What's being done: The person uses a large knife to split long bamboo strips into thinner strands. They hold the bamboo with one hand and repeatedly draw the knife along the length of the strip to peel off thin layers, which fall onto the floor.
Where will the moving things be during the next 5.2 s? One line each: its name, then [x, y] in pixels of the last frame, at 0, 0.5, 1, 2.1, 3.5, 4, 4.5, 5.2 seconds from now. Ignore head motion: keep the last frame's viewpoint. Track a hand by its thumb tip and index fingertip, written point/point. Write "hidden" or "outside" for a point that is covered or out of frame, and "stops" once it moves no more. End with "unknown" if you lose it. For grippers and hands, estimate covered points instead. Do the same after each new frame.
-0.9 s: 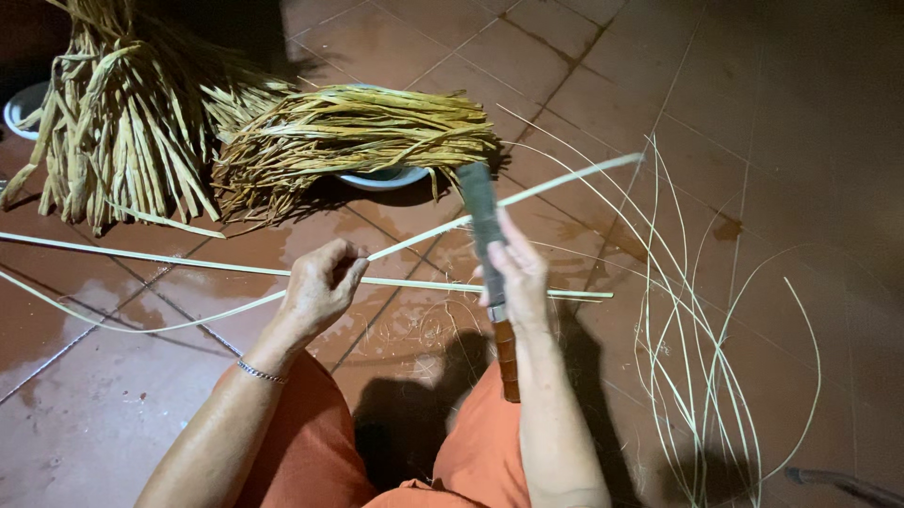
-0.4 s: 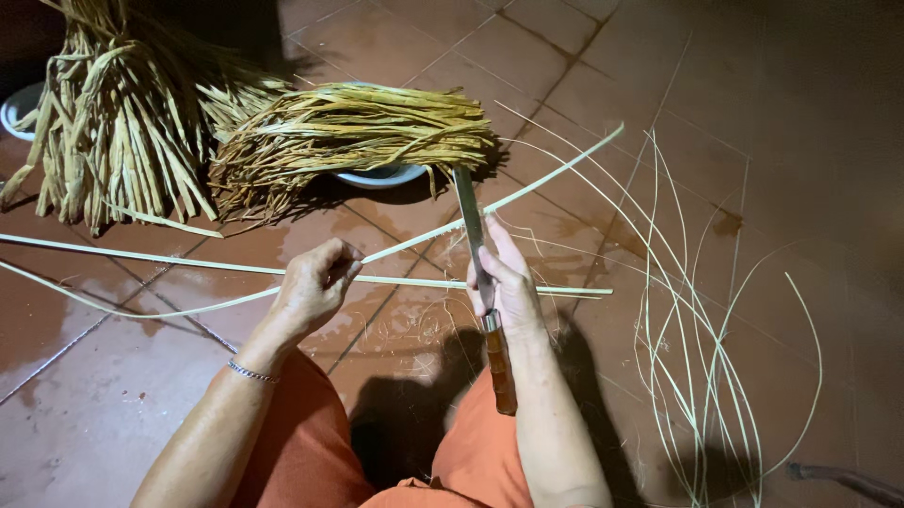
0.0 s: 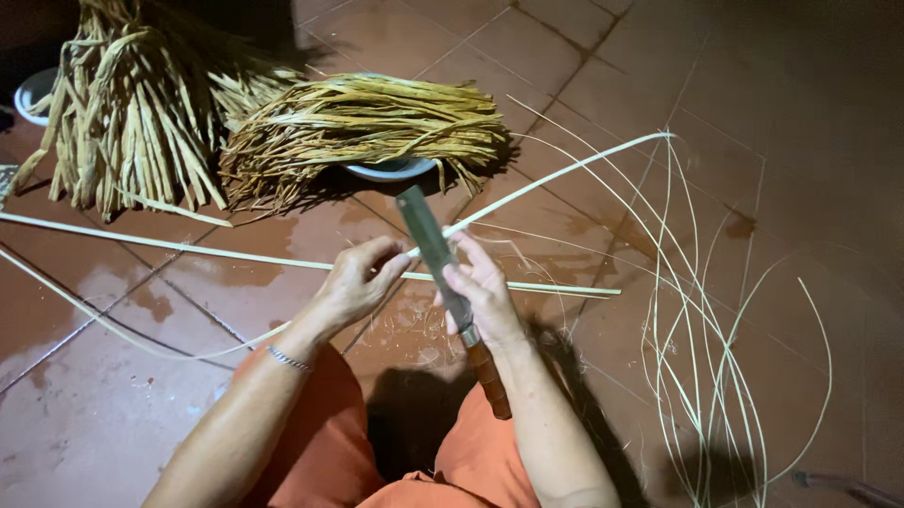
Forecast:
large knife with wooden handle: [455, 301] [444, 307] [444, 303] [551, 283] [482, 301] [503, 295] [487, 301] [563, 294]
long bamboo strip: [410, 255] [398, 268] [401, 268] [401, 253] [438, 270] [422, 269] [436, 274] [427, 279]
left hand: [404, 261]/[402, 254] [412, 268]/[422, 259] [405, 266]/[410, 276] [392, 262]/[394, 263] [433, 276]/[432, 276] [418, 274]/[419, 273] [430, 281]/[425, 285] [416, 286]/[414, 291]
right hand: [449, 270]/[452, 229] [438, 280]/[435, 258] [445, 274]/[443, 258] [570, 242]/[561, 226] [484, 269]/[479, 258] [508, 263]/[508, 254] [488, 269]/[486, 264] [574, 261]/[570, 257]

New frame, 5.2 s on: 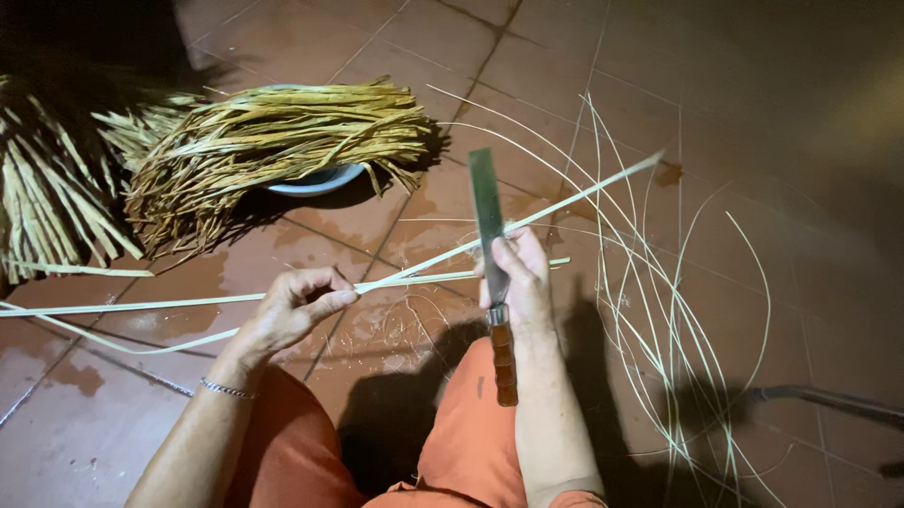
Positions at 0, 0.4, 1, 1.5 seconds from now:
large knife with wooden handle: [496, 277] [529, 272] [476, 292] [572, 265]
long bamboo strip: [362, 289] [354, 286] [418, 274] [408, 284]
left hand: [351, 299]/[351, 305] [345, 292]/[342, 291] [411, 281]/[414, 283] [400, 294]/[402, 296]
right hand: [498, 242]/[496, 239] [538, 234]/[536, 233] [478, 256]/[479, 247] [581, 225]/[576, 216]

